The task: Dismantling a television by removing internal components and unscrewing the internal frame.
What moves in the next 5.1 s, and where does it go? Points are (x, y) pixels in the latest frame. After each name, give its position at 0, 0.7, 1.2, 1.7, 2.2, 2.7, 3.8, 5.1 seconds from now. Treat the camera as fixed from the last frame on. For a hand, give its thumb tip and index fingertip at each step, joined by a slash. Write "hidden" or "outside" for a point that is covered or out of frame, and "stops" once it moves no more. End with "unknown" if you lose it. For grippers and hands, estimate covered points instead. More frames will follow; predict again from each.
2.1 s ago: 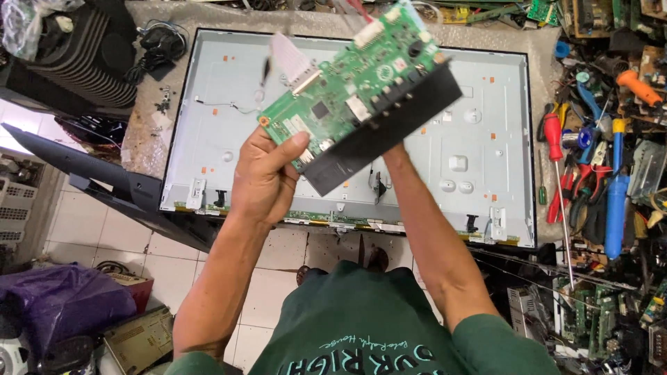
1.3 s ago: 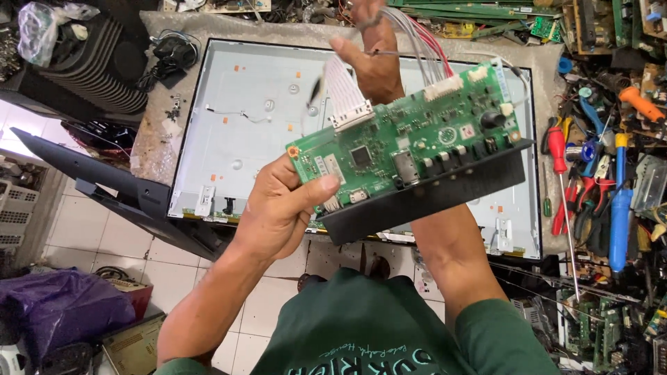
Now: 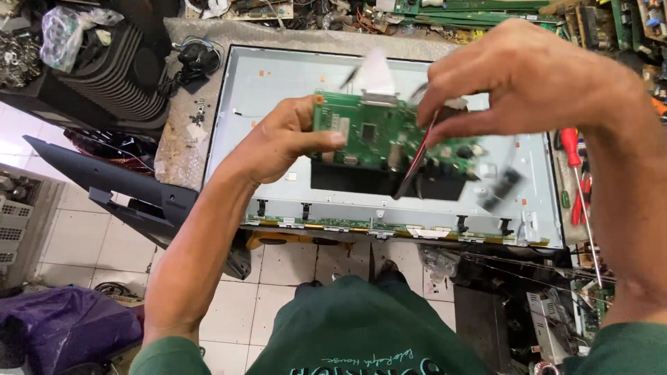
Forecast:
green circuit board with black port panel and cables: (390, 144) (410, 44) outside outside outside outside outside hidden
left hand: (345, 143)/(349, 129) (355, 59)/(353, 37) (313, 20)/(308, 7) (160, 8)/(162, 2) outside (213, 10)/(235, 3) outside unknown
right hand: (434, 152)/(421, 128) (464, 28)/(417, 37) (386, 41)/(359, 29) (353, 9)/(348, 2) (327, 20)/(318, 6) (302, 1)/(297, 3) outside (372, 132)/(376, 129)

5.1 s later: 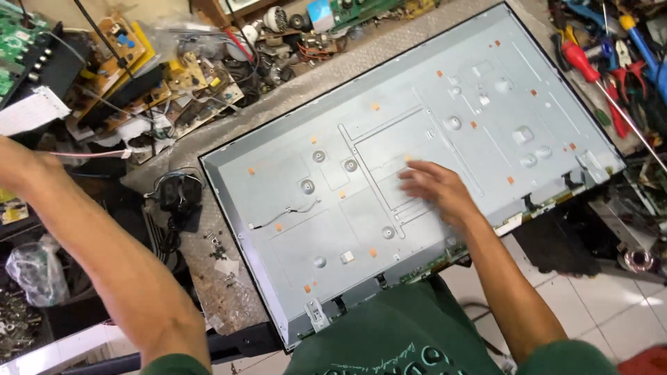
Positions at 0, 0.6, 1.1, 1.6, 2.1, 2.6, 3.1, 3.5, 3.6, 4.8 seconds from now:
long red-handled screwdriver: (592, 76) (592, 76) (592, 76) (592, 76) (592, 76) (592, 76) (594, 73) (599, 77) (593, 76) outside
right hand: (415, 176)/(409, 163) (493, 193)/(489, 180) (494, 211)/(495, 196) (516, 189)/(516, 175) (559, 157)/(555, 145) (640, 119)/(653, 107) (610, 127)/(612, 121) (622, 141)/(625, 136) (625, 138)/(633, 133) (654, 123)/(646, 129)

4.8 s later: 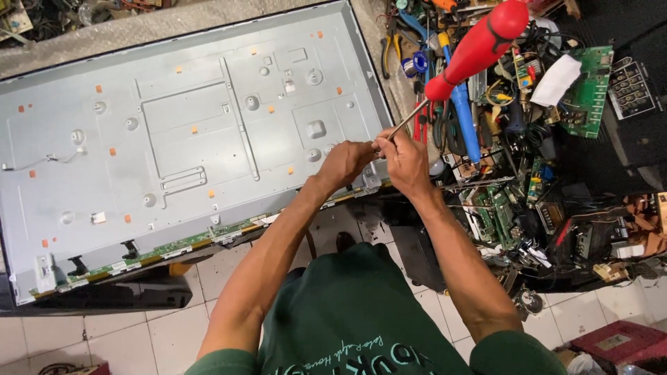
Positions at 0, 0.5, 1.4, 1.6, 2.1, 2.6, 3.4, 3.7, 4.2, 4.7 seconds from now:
long red-handled screwdriver: (438, 90) (442, 82) (434, 98) (425, 100) (397, 86) (419, 81) (430, 90) (421, 92) (434, 90) (523, 109)
left hand: (375, 154)/(372, 157) (372, 154)/(371, 159) (372, 155)/(367, 158) (372, 156)/(365, 158) (382, 151)/(368, 155) (373, 159)/(370, 156) (365, 161)/(364, 159) (364, 161)/(363, 159) (366, 160)/(365, 159) (351, 136)/(352, 148)
right hand: (381, 136)/(377, 141) (382, 135)/(379, 140) (516, 51)/(465, 4) (506, 30)/(460, 25) (425, 66)/(414, 43) (396, 109)/(396, 111) (401, 117)/(405, 116) (396, 123)/(397, 121) (400, 128)/(404, 122) (472, 129)/(462, 130)

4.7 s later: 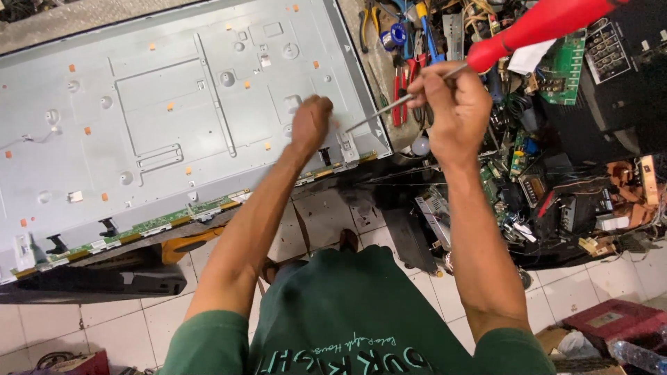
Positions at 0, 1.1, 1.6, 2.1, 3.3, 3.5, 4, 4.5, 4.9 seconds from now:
long red-handled screwdriver: (483, 56) (422, 112) (417, 114) (415, 114) (405, 118) (406, 120) (400, 115) (402, 104) (391, 109)
left hand: (327, 106)/(329, 118) (368, 156)/(371, 155) (369, 156)/(368, 157) (366, 156)/(367, 157) (355, 165)/(353, 165) (342, 185)/(339, 184) (342, 180)/(328, 192) (347, 167)/(345, 156) (366, 154)/(363, 149)
right hand: (429, 76)/(421, 79) (392, 124)/(387, 122) (389, 124)/(385, 123) (389, 126)/(383, 124) (460, 69)/(430, 58) (459, 73)/(433, 68) (460, 60)/(429, 64) (390, 100)/(392, 90) (370, 128)/(372, 119)

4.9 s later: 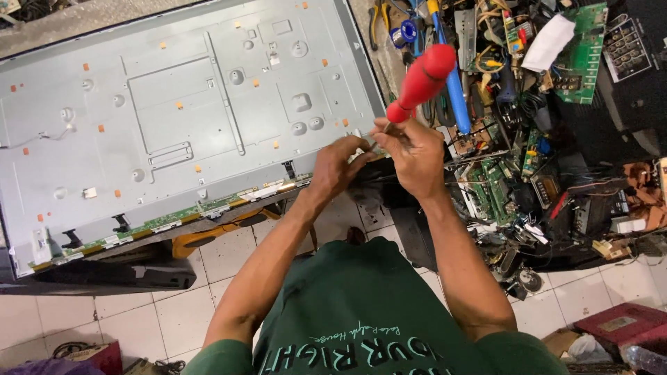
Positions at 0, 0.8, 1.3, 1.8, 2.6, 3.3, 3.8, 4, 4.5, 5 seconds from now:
long red-handled screwdriver: (399, 111) (412, 117) (410, 113) (467, 106) (594, 129) (453, 94) (293, 133) (280, 133) (168, 129) (65, 171)
left hand: (373, 155)/(370, 150) (357, 179)/(359, 177) (355, 177)/(360, 178) (351, 171)/(363, 174) (338, 104)/(338, 106) (121, 135)/(123, 135) outside outside outside outside
right hand: (377, 130)/(379, 121) (374, 141)/(379, 131) (376, 142)/(375, 133) (407, 143)/(404, 131) (480, 136)/(486, 123) (368, 123)/(375, 112) (240, 147)/(242, 136) (228, 151)/(226, 143) (137, 170)/(130, 167) (56, 214)/(54, 211)

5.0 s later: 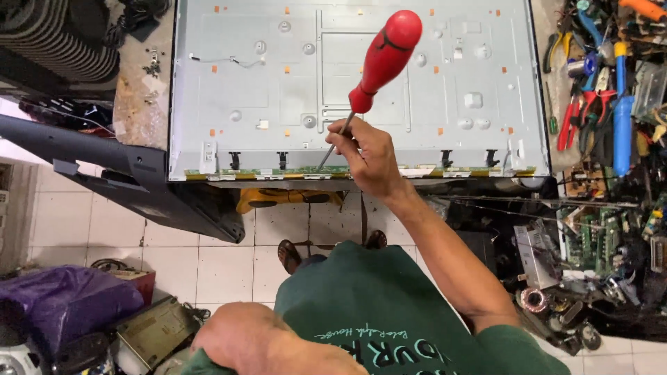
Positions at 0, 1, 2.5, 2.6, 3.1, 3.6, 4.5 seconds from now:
long red-handled screwdriver: (361, 100) (165, 90) (139, 84) (139, 82) (136, 86) (125, 72) (23, 53)
left hand: (258, 129)/(264, 139) (192, 143)/(201, 136) (185, 139)/(186, 143) (182, 139)/(183, 142) (178, 138)/(182, 143) (185, 141)/(187, 146) (189, 131)/(188, 126)
right hand: (332, 135)/(328, 132) (161, 123)/(154, 120) (136, 116)/(133, 110) (137, 114)/(134, 109) (131, 114)/(128, 113) (125, 106)/(127, 103) outside

